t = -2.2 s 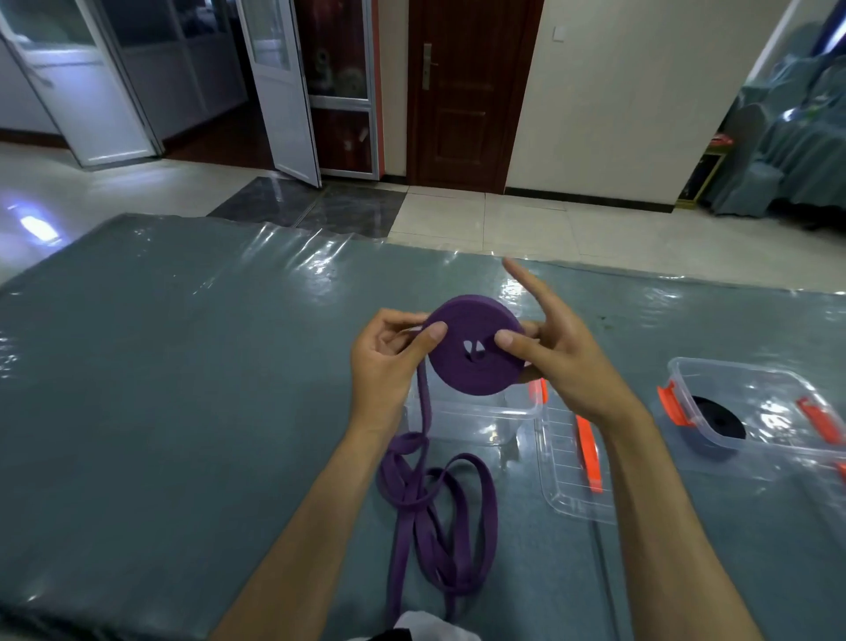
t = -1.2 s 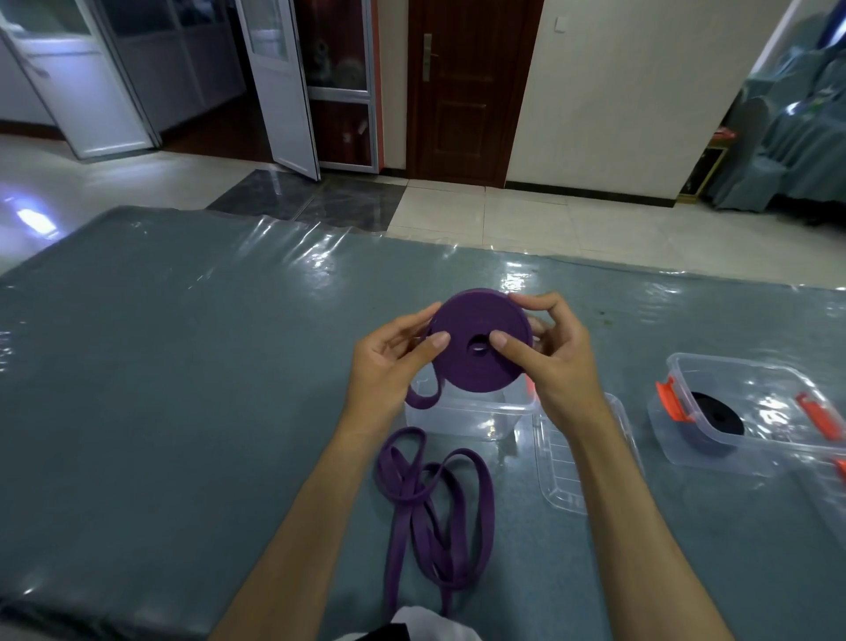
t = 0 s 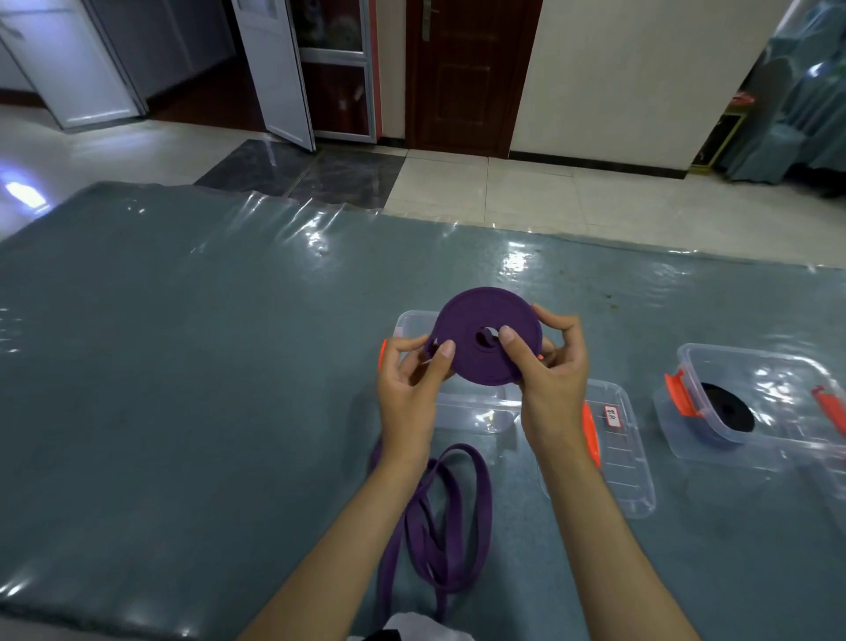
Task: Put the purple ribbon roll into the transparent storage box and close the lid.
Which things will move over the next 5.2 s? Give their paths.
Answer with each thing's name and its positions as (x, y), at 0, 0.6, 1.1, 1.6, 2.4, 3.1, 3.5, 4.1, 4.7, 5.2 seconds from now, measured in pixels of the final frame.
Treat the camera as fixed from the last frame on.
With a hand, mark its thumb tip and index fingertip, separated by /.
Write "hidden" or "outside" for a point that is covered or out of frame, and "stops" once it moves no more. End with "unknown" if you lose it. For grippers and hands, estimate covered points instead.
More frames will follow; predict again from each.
purple ribbon roll: (486, 336) (472, 349) (463, 375) (464, 366) (463, 385) stops
purple ribbon roll: (440, 526) (440, 526) (440, 526) (440, 526) (424, 523) (431, 486) (435, 479) (432, 494) (438, 490) (431, 483)
left hand: (450, 344)/(432, 339) (452, 347)/(445, 334) (448, 379)/(444, 371) (445, 362)/(438, 364) (393, 511)/(401, 487) (370, 379)/(380, 361) (422, 362)/(416, 327) (469, 362)/(452, 345) (479, 379)/(477, 357) (468, 376)/(467, 351)
right hand: (506, 325)/(532, 308) (499, 358)/(493, 353) (468, 384)/(473, 391) (473, 364)/(472, 354) (455, 553)/(466, 544) (494, 498)/(500, 479) (438, 386)/(435, 357) (462, 347)/(488, 322) (479, 335)/(489, 331) (476, 336)/(486, 337)

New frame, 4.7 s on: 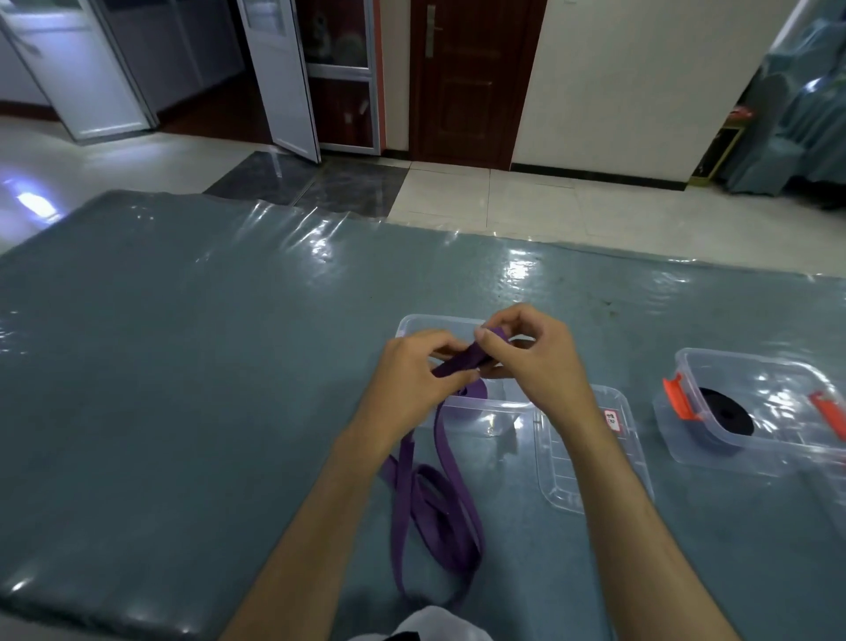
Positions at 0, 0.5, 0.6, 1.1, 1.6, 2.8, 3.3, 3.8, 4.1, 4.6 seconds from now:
purple ribbon roll: (438, 486) (430, 477) (436, 483) (431, 482) (418, 482) (444, 307) (442, 307) (447, 301) (448, 298) (452, 312)
left hand: (478, 375)/(476, 354) (468, 373)/(467, 349) (474, 369)/(470, 337) (459, 347)/(441, 319) (447, 350)/(433, 318) (420, 300)/(421, 287) (421, 294)/(420, 278) (430, 297)/(416, 273) (430, 291)/(425, 263) (449, 304)/(434, 273)
right hand: (478, 332)/(488, 329) (475, 334)/(484, 335) (472, 335)/(481, 336) (472, 327)/(475, 335) (455, 327)/(431, 344) (450, 314)/(466, 319) (448, 306)/(461, 313) (457, 298)/(470, 292) (457, 305)/(473, 300) (469, 317)/(485, 314)

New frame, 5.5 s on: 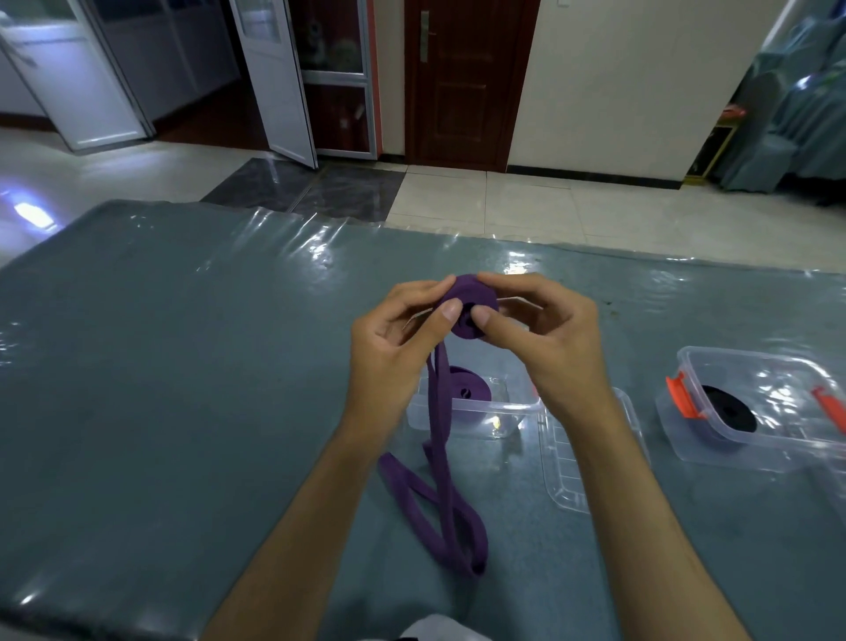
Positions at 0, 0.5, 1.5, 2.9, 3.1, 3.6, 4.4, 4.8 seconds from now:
purple ribbon roll: (468, 308) (494, 290) (482, 297) (490, 284) (488, 297) (477, 293) (507, 248) (498, 254)
left hand: (451, 304)/(451, 276) (471, 298)/(470, 266) (462, 299)/(458, 269) (467, 283)/(460, 244) (464, 283)/(453, 254) (452, 274)/(452, 249) (475, 242)/(464, 204) (468, 236)/(457, 204)
right hand: (475, 314)/(480, 278) (506, 289)/(532, 281) (486, 295)/(509, 275) (492, 281)/(510, 242) (493, 282)/(514, 252) (483, 292)/(511, 270) (527, 235)/(557, 220) (511, 247)/(549, 221)

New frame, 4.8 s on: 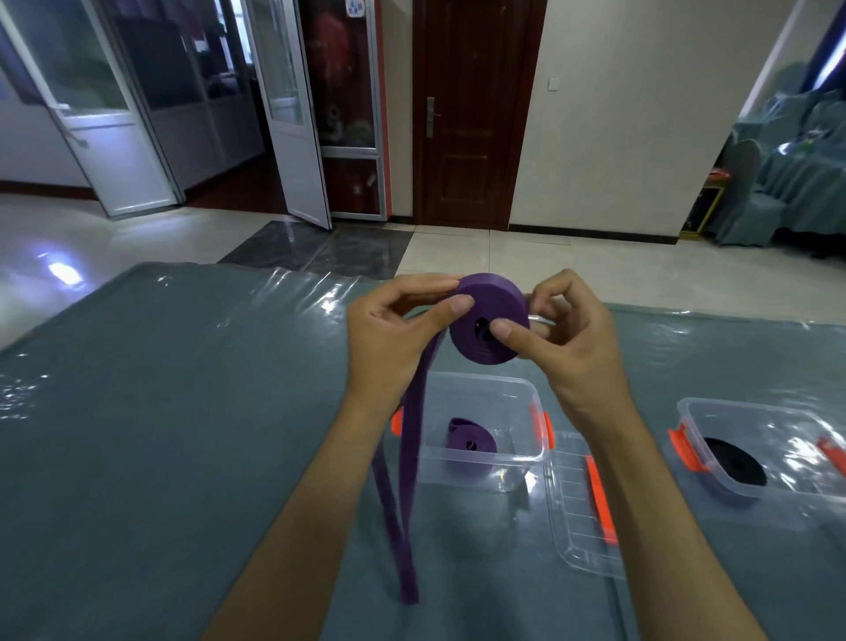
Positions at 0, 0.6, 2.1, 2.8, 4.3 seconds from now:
purple ribbon roll: (488, 319) (494, 310) (483, 316) (486, 329) (479, 354)
left hand: (463, 304)/(453, 278) (462, 301)/(452, 270) (448, 317)/(442, 281) (446, 327)/(445, 291) (459, 329)/(456, 305)
right hand: (496, 314)/(528, 293) (505, 299)/(538, 277) (493, 317)/(519, 272) (506, 325)/(525, 296) (497, 343)/(516, 309)

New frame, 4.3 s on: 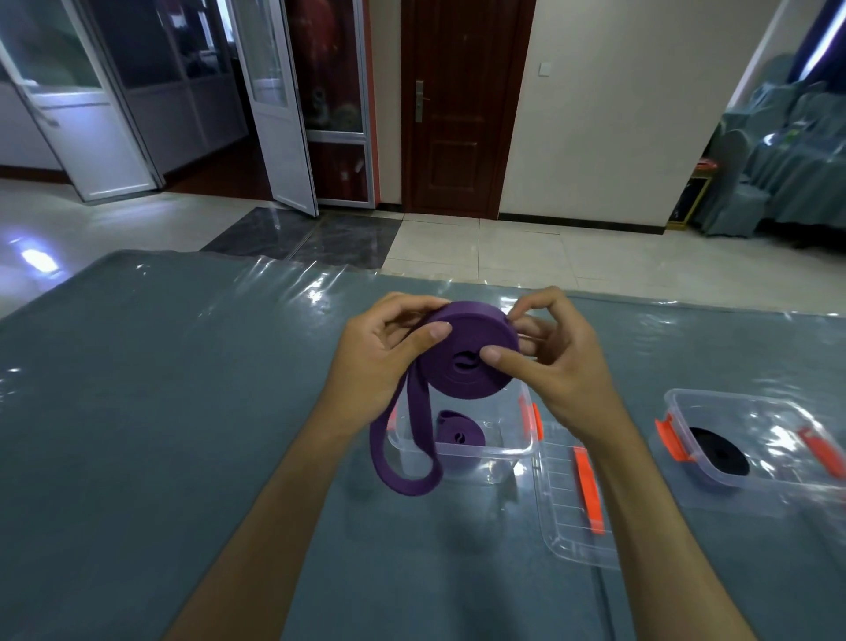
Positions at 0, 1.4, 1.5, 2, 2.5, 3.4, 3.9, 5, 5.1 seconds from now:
purple ribbon roll: (467, 350) (452, 382) (455, 392) (491, 370) (509, 376) (465, 393) (472, 382) (460, 388) (463, 398)
left hand: (446, 324)/(443, 298) (437, 362)/(436, 319) (442, 368)/(438, 323) (389, 410)/(392, 396) (379, 388)/(391, 393) (443, 377)/(443, 340) (438, 370)/(439, 340) (431, 385)/(428, 355) (429, 378)/(420, 362)
right hand: (486, 340)/(506, 303) (459, 382)/(460, 338) (458, 392)/(466, 345) (492, 370)/(507, 323) (508, 375)/(528, 334) (490, 376)/(483, 331) (487, 376)/(490, 327) (474, 384)/(492, 360) (469, 390)/(498, 368)

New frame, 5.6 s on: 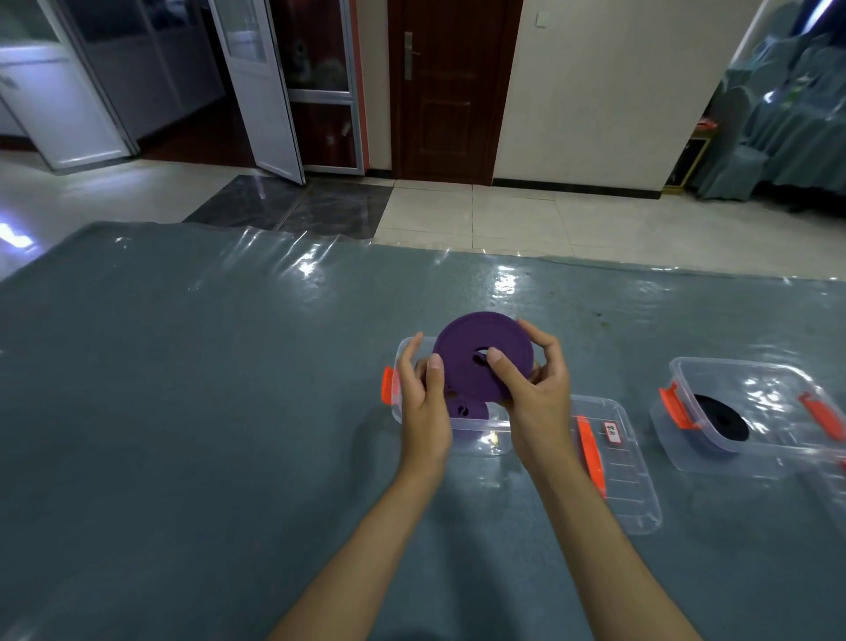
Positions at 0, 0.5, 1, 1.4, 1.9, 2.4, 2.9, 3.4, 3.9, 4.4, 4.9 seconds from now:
purple ribbon roll: (482, 355) (481, 361) (464, 391) (461, 408) (463, 402) stops
transparent lid with orange handle: (599, 461) (599, 461) (599, 461) (599, 461) (599, 461) (595, 458) (614, 457) (517, 385) (464, 383) (465, 380) (468, 377)
left hand: (432, 354)/(429, 334) (455, 361)/(441, 348) (444, 382)/(441, 370) (444, 397)/(444, 388) (449, 389)/(435, 382) (435, 395)/(404, 354) (431, 395)/(401, 359) (412, 373)/(400, 355) (400, 382)/(388, 368) (404, 376)/(397, 364) (414, 393)/(410, 380)
right hand: (488, 352)/(514, 325) (509, 343)/(515, 358) (495, 389)/(479, 389) (483, 403)/(484, 407) (500, 373)/(495, 355) (591, 465)/(597, 455) (606, 467)/(622, 460) (521, 402)/(519, 378) (485, 394)/(477, 372) (531, 382)/(536, 376) (541, 405)/(545, 396)

